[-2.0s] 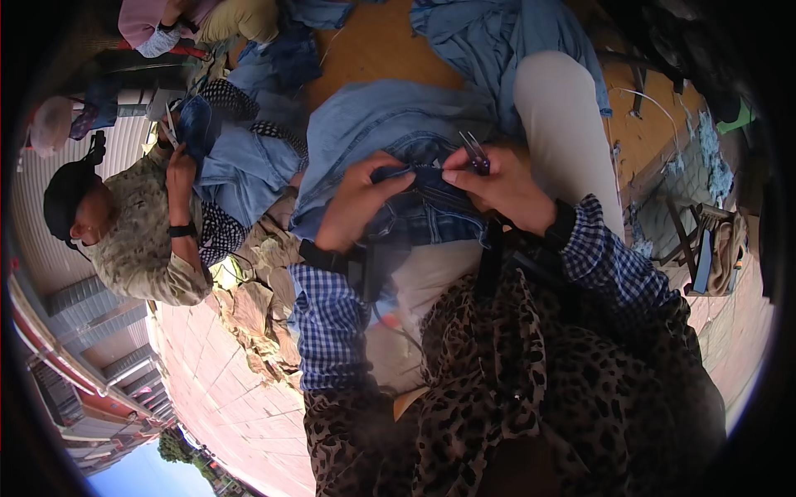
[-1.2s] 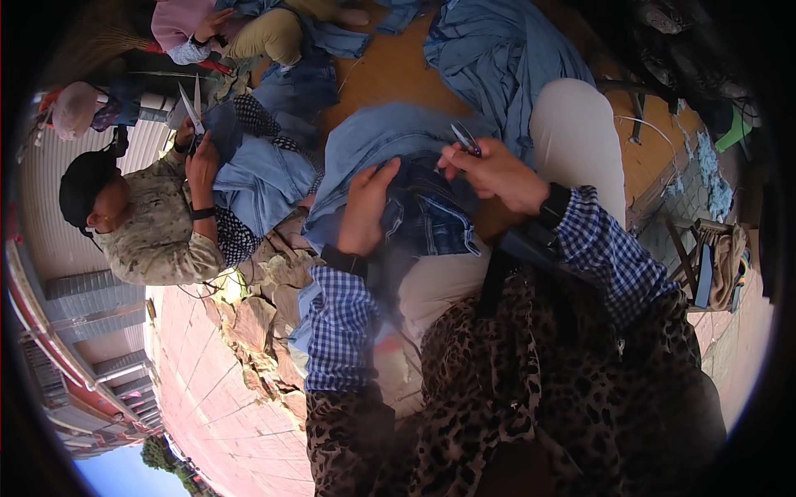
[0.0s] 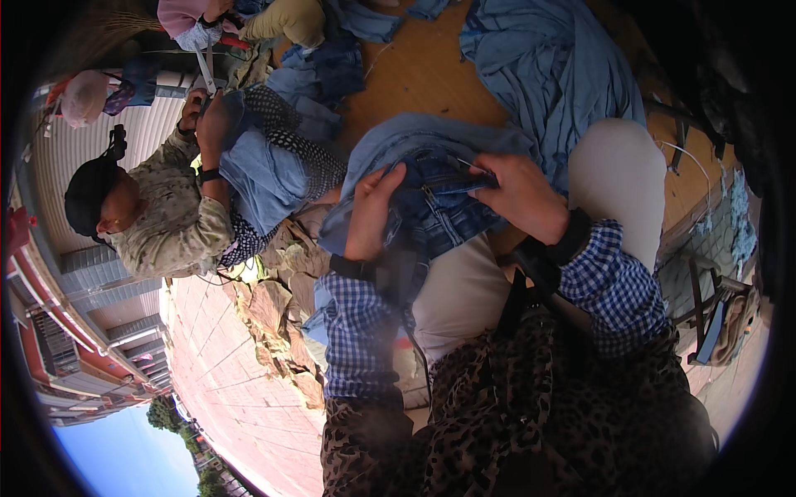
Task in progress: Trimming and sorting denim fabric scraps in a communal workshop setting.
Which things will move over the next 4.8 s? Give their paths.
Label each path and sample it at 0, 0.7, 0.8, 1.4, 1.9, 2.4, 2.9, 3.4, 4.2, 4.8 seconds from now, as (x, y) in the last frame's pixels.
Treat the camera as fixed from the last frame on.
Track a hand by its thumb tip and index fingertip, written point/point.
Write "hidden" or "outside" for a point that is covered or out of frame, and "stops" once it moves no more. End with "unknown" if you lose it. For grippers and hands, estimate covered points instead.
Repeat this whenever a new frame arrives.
blue denim jeans: (433, 199) (432, 204) (432, 204) (412, 214) (417, 214) (431, 197) (437, 198) (439, 193) (401, 203) (417, 211)
small purple thread snips: (478, 171) (472, 164) (471, 163) (468, 167) (474, 166) (476, 168) (476, 170) (466, 180) (470, 156) (484, 152)
left hand: (400, 165)/(417, 166) (407, 178)/(419, 164) (416, 198)/(415, 161) (342, 199)/(353, 199) (361, 181)/(355, 186) (398, 146)/(381, 141) (407, 205)/(417, 186) (405, 250)/(439, 230) (475, 264)/(476, 257) (492, 265)/(495, 258)
right hand: (480, 189)/(479, 170) (457, 190)/(464, 173) (457, 191)/(464, 181) (452, 200)/(459, 190) (450, 201)/(464, 183) (453, 199)/(462, 179) (450, 203)/(465, 185) (444, 216)/(452, 194) (451, 182)/(453, 161) (460, 156)/(462, 164)

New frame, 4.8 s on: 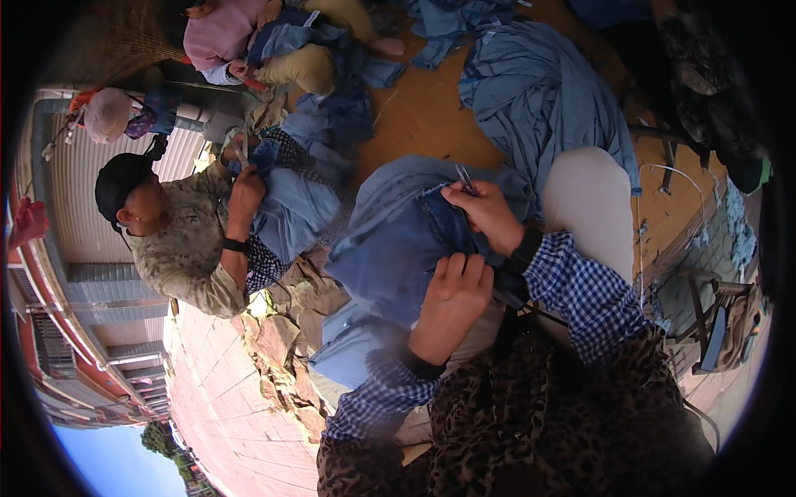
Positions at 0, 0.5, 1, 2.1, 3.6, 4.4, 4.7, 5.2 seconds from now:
blue denim jeans: (408, 239) (403, 240) (402, 241) (425, 245) (433, 243) (431, 237) (413, 242) (415, 240)
small purple thread snips: (466, 185) (470, 183) (469, 183) (467, 204) (449, 219) (448, 209) (485, 188) (448, 194)
left hand: (476, 285)/(478, 279) (472, 290)/(478, 273) (478, 303)/(479, 286) (404, 210)/(403, 210) (410, 208)/(408, 207) (406, 209)/(404, 209) (356, 284)/(358, 285) (382, 315)/(374, 307)
right hand: (445, 190)/(448, 198) (450, 188)/(458, 197) (451, 188)/(458, 199) (449, 215)/(450, 215) (434, 205)/(441, 229) (437, 198)/(438, 221) (479, 159)/(469, 179) (438, 195)/(448, 189)

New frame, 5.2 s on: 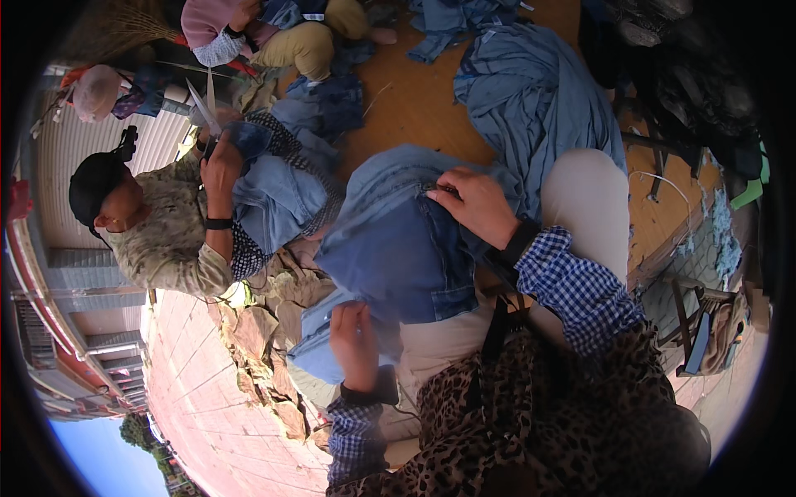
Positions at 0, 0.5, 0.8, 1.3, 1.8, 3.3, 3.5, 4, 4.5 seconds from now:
small purple thread snips: (445, 190) (431, 192) (429, 193) (429, 191) (432, 192) (494, 181) (492, 204) (485, 214) (460, 230)
left hand: (371, 313)/(363, 304) (429, 285)/(423, 271) (428, 284)/(422, 271) (427, 281)/(420, 269) (428, 282)/(422, 271) (451, 314)/(449, 283) (442, 313)/(447, 289) (393, 292)/(403, 294) (348, 270)/(368, 260)
right hand: (436, 191)/(445, 185) (431, 198)/(443, 195) (432, 198)/(443, 196) (430, 196)/(441, 192) (430, 200)/(443, 196) (480, 178)/(473, 189) (480, 198)/(470, 215) (471, 206)/(465, 220) (437, 248)/(450, 228)

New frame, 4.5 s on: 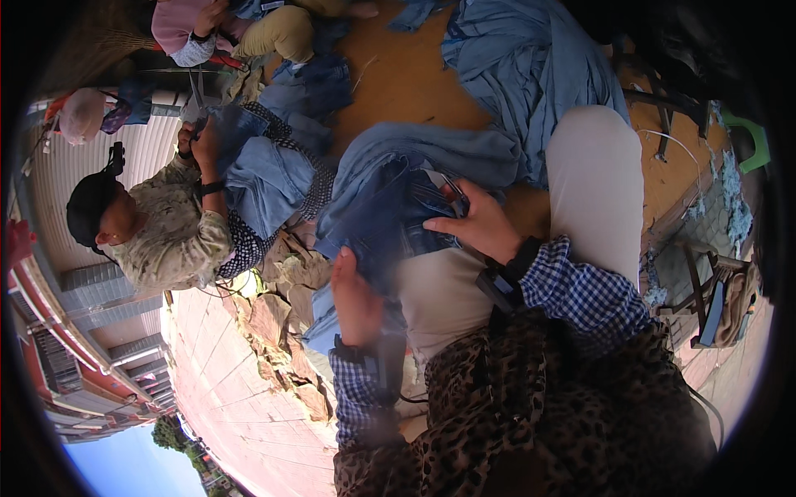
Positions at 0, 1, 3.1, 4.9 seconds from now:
blue denim jeans: (396, 211) (381, 218) (417, 236) (422, 228)
small purple thread snips: (456, 198) (468, 208) (534, 271) (532, 241)
left hand: (344, 249)/(364, 236) (308, 226)/(308, 219) (467, 308)/(462, 298) (476, 304)/(468, 284)
right hand: (433, 218)/(446, 197) (452, 220)/(458, 224) (513, 283)/(522, 292) (522, 254)/(517, 253)

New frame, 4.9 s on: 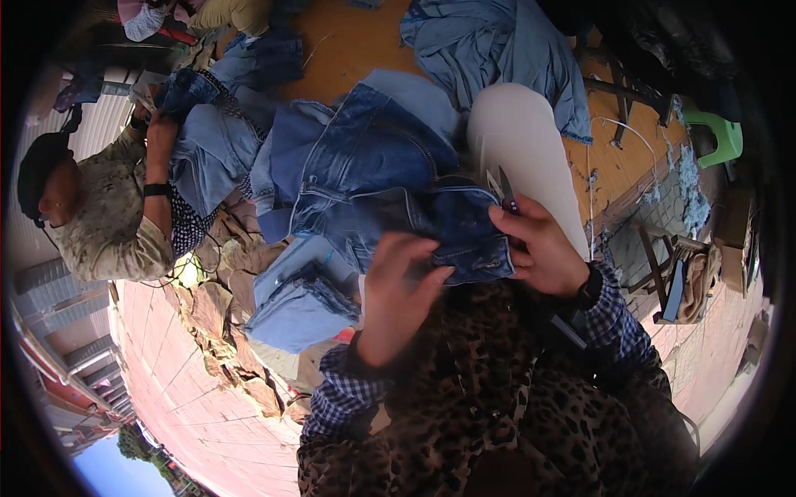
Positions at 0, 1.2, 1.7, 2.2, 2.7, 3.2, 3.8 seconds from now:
blue denim jeans: (379, 180) (378, 187) (389, 185) stops
small purple thread snips: (504, 195) (500, 222) (478, 277) (467, 279) stops
left hand: (440, 267)/(432, 244) (428, 273)/(430, 267) (442, 287)/(446, 280) (440, 287)/(445, 283) stops
right hand: (494, 208)/(487, 209) (495, 229)/(487, 240) (490, 290)/(497, 271) (484, 293)/(489, 280) (484, 291)/(492, 287) (481, 294)/(490, 284) (480, 292)/(487, 282)

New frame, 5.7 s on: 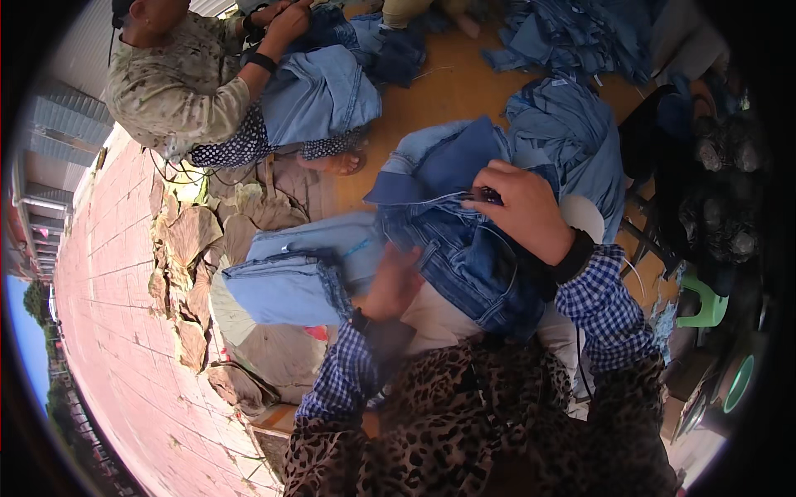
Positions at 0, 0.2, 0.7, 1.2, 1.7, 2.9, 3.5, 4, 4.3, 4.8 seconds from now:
blue denim jeans: (454, 230) (466, 160) (631, 59) (554, 90) (545, 112) (568, 132) (559, 123) (557, 115) stops
small purple thread snips: (485, 195) (589, 107) hidden (659, 94) (584, 106) (647, 115) stops
left hand: (413, 246)/(412, 227) (406, 204)/(402, 172) outside (450, 30)/(467, 39) (526, 111)/(522, 92) (529, 180)/(530, 177) (522, 164)/(528, 158) (516, 128)/(525, 124) (513, 124)/(523, 117) (506, 122)/(512, 113)
right hand: (471, 202)/(480, 185) (569, 103)/(579, 112) unknown

